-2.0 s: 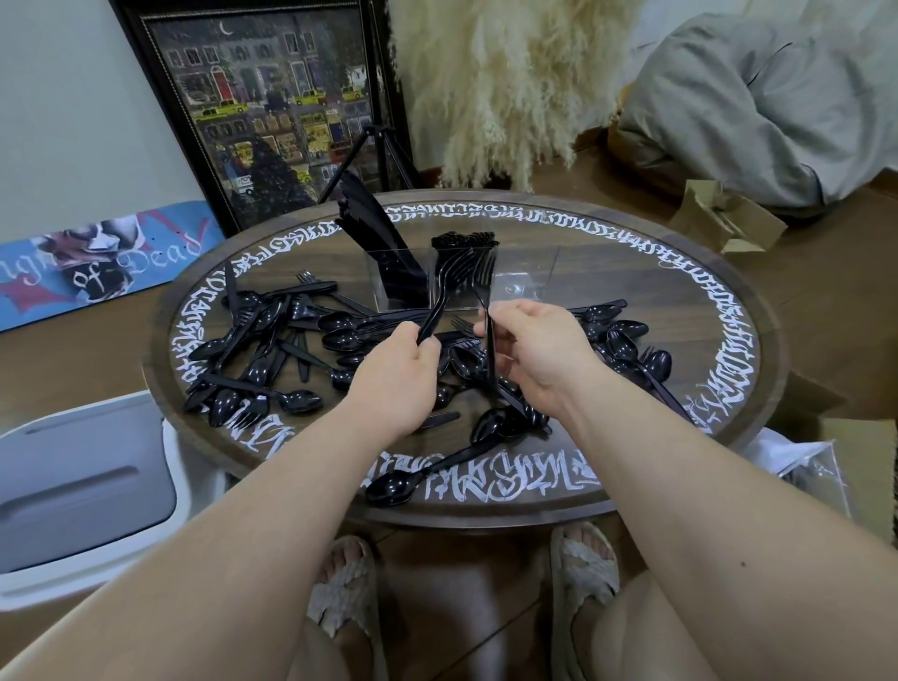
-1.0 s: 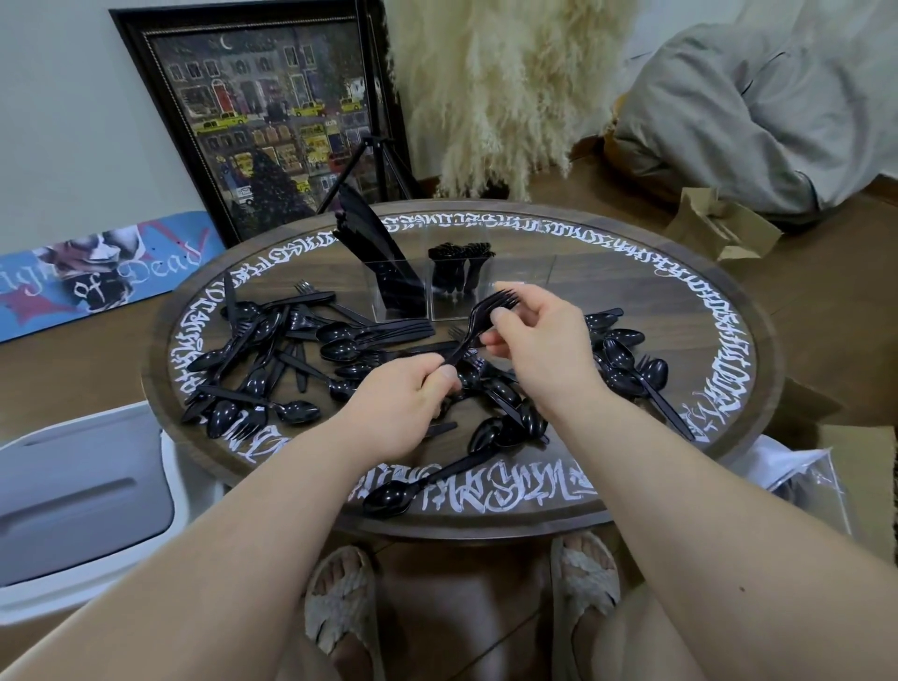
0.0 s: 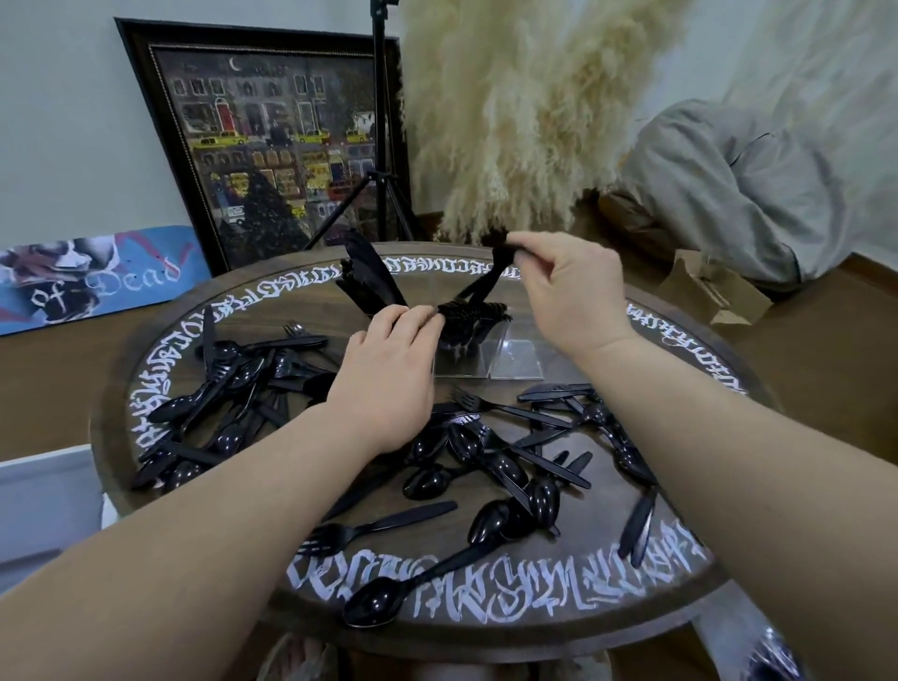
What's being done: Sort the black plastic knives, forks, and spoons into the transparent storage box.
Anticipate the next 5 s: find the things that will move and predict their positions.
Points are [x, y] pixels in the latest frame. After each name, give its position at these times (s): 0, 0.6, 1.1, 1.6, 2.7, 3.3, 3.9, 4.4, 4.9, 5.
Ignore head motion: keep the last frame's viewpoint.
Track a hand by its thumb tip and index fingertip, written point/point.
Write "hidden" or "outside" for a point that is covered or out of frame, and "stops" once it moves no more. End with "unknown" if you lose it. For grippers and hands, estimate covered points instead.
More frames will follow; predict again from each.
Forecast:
bunch of black plastic forks: [483, 284] [465, 319] hidden hidden hidden hidden hidden hidden hidden hidden
bunch of black plastic forks: hidden hidden hidden [493, 420] [507, 391] [519, 389] [512, 380] [475, 412] [491, 392] [498, 377]
left hand: [429, 368]/[436, 310] [430, 380]/[433, 316] [438, 444]/[431, 371] [437, 482]/[435, 417] [366, 448]/[373, 443] [371, 422]/[367, 407] [382, 385]/[388, 368] [427, 406]/[444, 397] [436, 393]/[440, 363] [439, 397]/[445, 379]
right hand: [521, 249]/[506, 233] [484, 298]/[471, 290] [549, 391]/[532, 359] [505, 435]/[503, 412] [503, 401]/[516, 404] [520, 406]/[531, 405] [516, 380]/[522, 415] [487, 410]/[480, 415] [482, 396]/[481, 404] [488, 374]/[489, 384]

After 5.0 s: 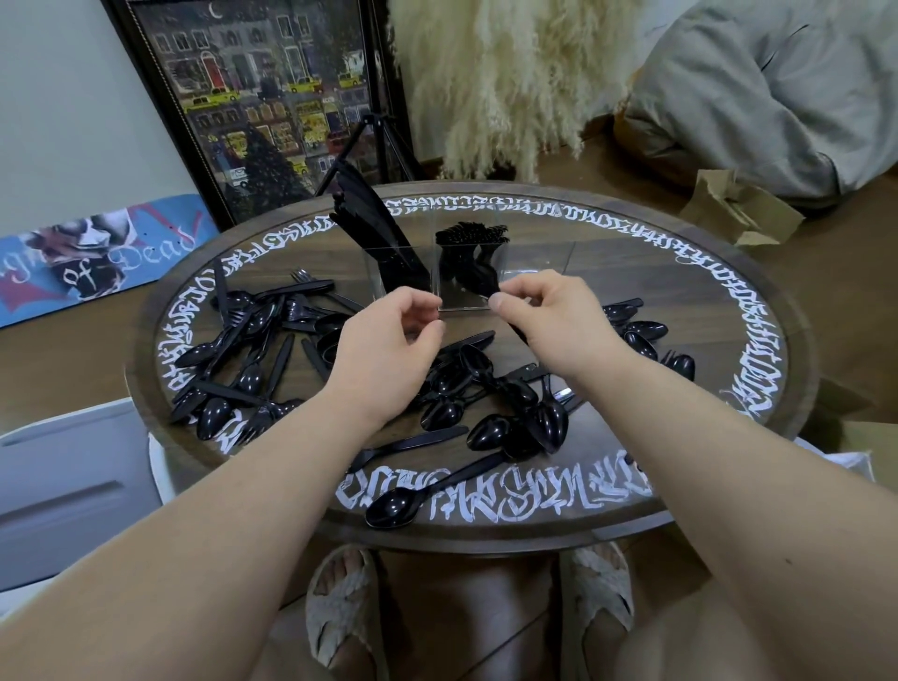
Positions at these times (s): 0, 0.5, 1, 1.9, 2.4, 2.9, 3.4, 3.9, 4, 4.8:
bunch of black plastic forks: [497, 296] [483, 313] [473, 313] [484, 280] [552, 166] [488, 228] hidden hidden hidden hidden
left hand: [440, 321]/[445, 302] [453, 341]/[467, 334] [434, 323]/[443, 309] [436, 282]/[456, 258] [456, 288]/[443, 224] [454, 291]/[447, 224] [453, 292]/[439, 228] [504, 346]/[500, 304] [516, 381]/[504, 325] [429, 386]/[417, 316]
right hand: [487, 295]/[488, 303] [493, 306]/[498, 303] [536, 289]/[512, 271] [541, 273]/[531, 256] [616, 132]/[605, 111] [513, 220]/[492, 191] [528, 261]/[513, 184] [659, 360]/[636, 322] [610, 394]/[606, 337] [526, 424]/[507, 344]

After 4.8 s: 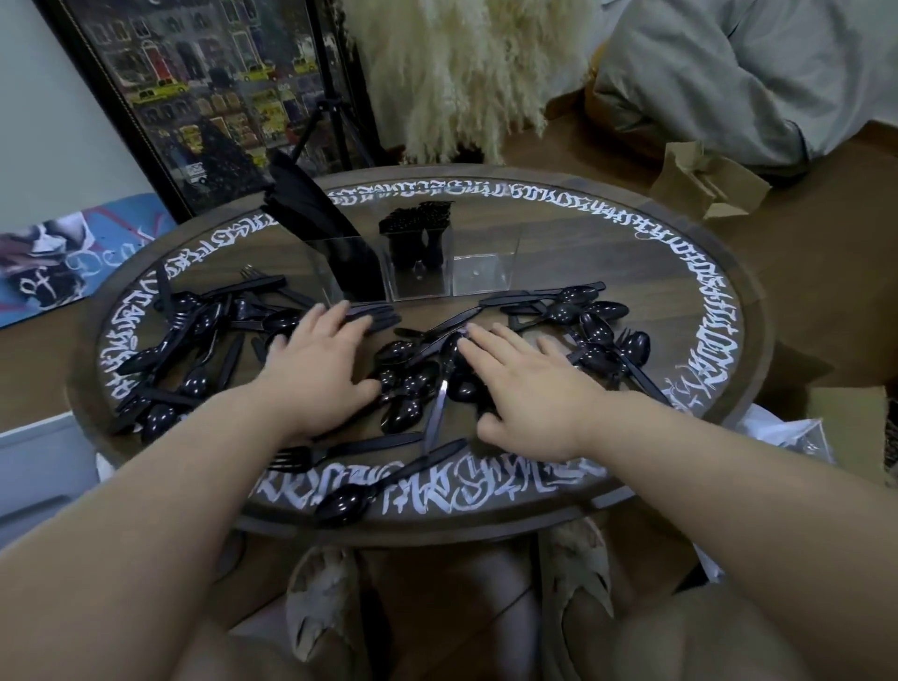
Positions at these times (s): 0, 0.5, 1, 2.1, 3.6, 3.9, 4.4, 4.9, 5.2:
bunch of black plastic forks: hidden hidden hidden [257, 329] [343, 327] [354, 323] [347, 297] [384, 289] [412, 310]
black plastic fork: hidden hidden hidden hidden hidden hidden [369, 268] [426, 267] [481, 272]
black plastic fork: [345, 448] [345, 448] [327, 451] hidden hidden hidden hidden hidden hidden
left hand: [381, 378]/[367, 307] [332, 403]/[315, 342] [238, 401]/[235, 343] [185, 390]/[157, 345] [204, 378]/[207, 365] [199, 359]/[192, 332] [274, 348]/[279, 325] [404, 338]/[385, 313] [409, 358]/[398, 356]
right hand: [476, 412]/[456, 331] [419, 391]/[408, 340] [321, 458]/[332, 433] [257, 336]/[255, 296] [334, 353]/[356, 346] [345, 356]/[362, 352] [343, 303]/[352, 303] [376, 284]/[396, 287] [427, 271]/[440, 269]

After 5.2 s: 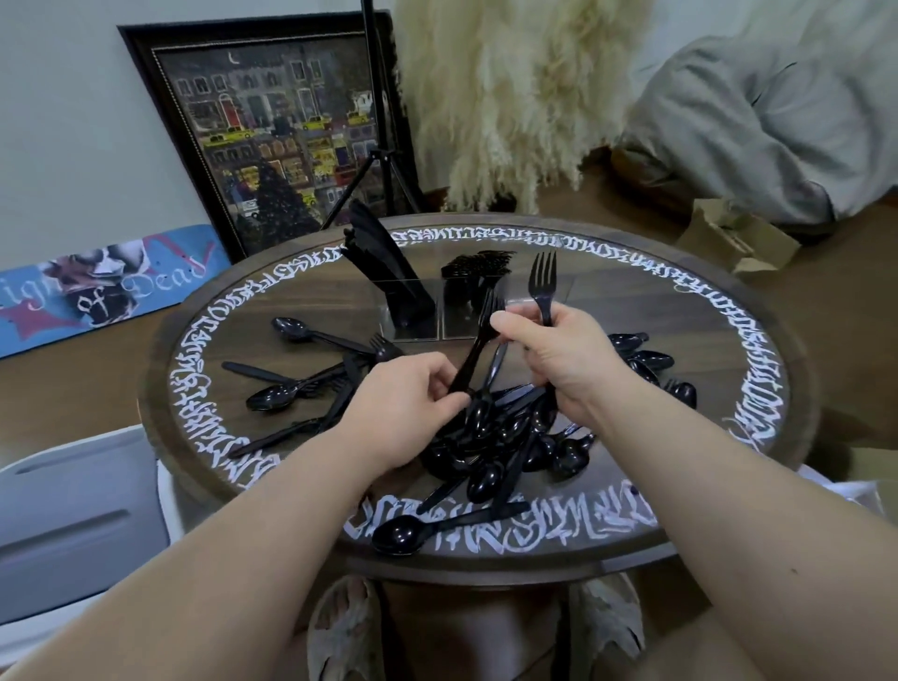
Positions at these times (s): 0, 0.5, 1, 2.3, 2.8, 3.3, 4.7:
bunch of black plastic forks: [476, 351] [480, 357] [453, 341] [464, 353] [479, 322] [497, 202] hidden
black plastic fork: [544, 320] [569, 327] [535, 357] hidden hidden hidden hidden
left hand: [469, 396]/[460, 395] [468, 377]/[475, 348] [434, 352]/[434, 369] [448, 353]/[442, 370] [448, 334]/[467, 330] [447, 318]/[433, 267] [295, 379]/[304, 344]
right hand: [493, 316]/[505, 314] [519, 328]/[533, 327] [542, 326]/[530, 320] [509, 330]/[492, 313] [523, 305]/[511, 289] [539, 164]/[525, 151] [473, 346]/[448, 340]

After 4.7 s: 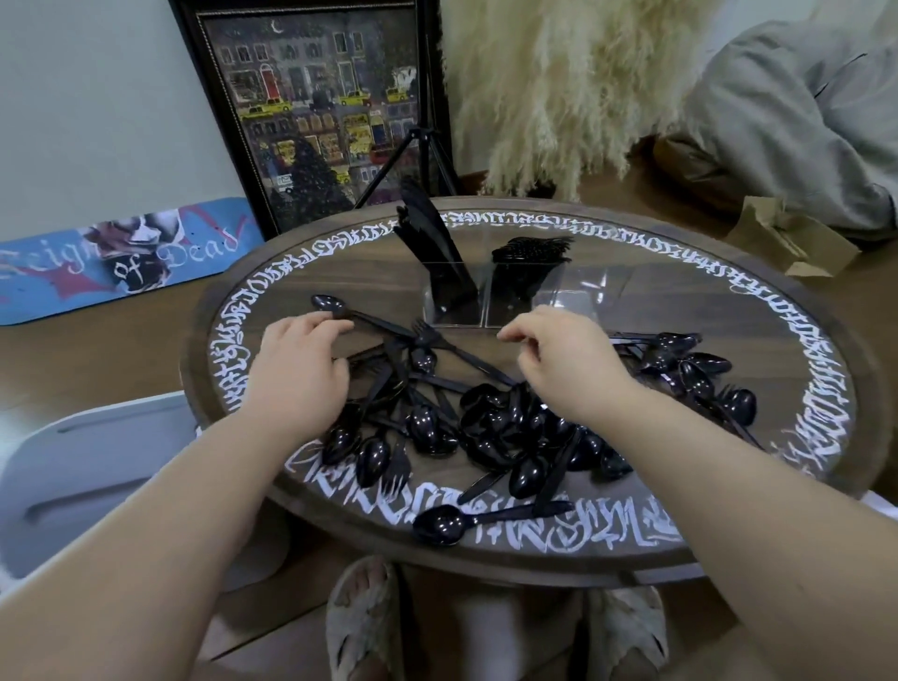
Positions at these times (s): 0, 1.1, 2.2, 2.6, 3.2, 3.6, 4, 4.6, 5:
bunch of black plastic forks: hidden [441, 351] [428, 335] [479, 333] [459, 326] [401, 401] [417, 377] [477, 312] [600, 320]
bunch of black plastic forks: hidden hidden [337, 354] [320, 341] [364, 392] [326, 366] [323, 374] [349, 343] [411, 342]
left hand: [336, 358]/[345, 322] [326, 383]/[342, 349] [331, 356]/[330, 351] [322, 339]/[319, 333] [388, 435]/[346, 408] [349, 397]/[313, 383] [315, 387]/[313, 396] [338, 349]/[347, 335] [398, 342]/[415, 335]
right hand: [523, 335]/[495, 328] [437, 378]/[452, 378] [438, 361]/[446, 362] [496, 348]/[501, 336] [456, 347]/[455, 356] [410, 414]/[391, 415] [413, 400]/[413, 391] [479, 322]/[480, 322] [611, 343]/[619, 346]

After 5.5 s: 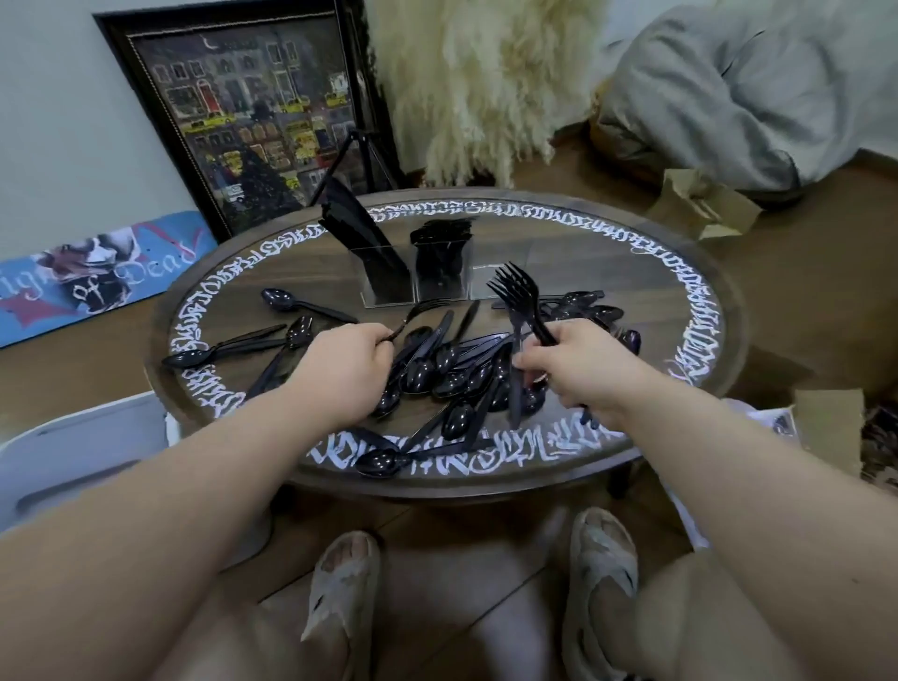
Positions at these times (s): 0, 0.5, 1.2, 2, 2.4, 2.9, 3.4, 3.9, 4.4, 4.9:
bunch of black plastic forks: [535, 320] [491, 335] [514, 307] hidden hidden hidden hidden hidden hidden hidden
bunch of black plastic forks: [400, 329] [449, 361] [446, 328] [483, 331] [476, 330] [464, 333] [465, 333] [456, 325] [456, 325] [408, 306]
black plastic spoon: hidden hidden hidden hidden hidden [544, 340] [550, 344] [578, 309] [588, 346] [562, 355]
left hand: [384, 331]/[395, 343] [437, 365]/[461, 384] [443, 337]/[456, 363] [480, 333]/[479, 363] [468, 330]/[466, 360] [456, 331]/[451, 361] [459, 333]/[451, 361] [453, 325]/[445, 354] [451, 325]/[444, 352] [403, 311]/[398, 341]
right hand: [517, 359]/[525, 364] [456, 368]/[460, 369] [513, 312]/[499, 350] [595, 380]/[639, 397] [578, 379]/[594, 391] [561, 376]/[551, 370] [578, 373]/[580, 362] [598, 309]/[583, 310] [610, 346]/[613, 360] [557, 347]/[547, 337]

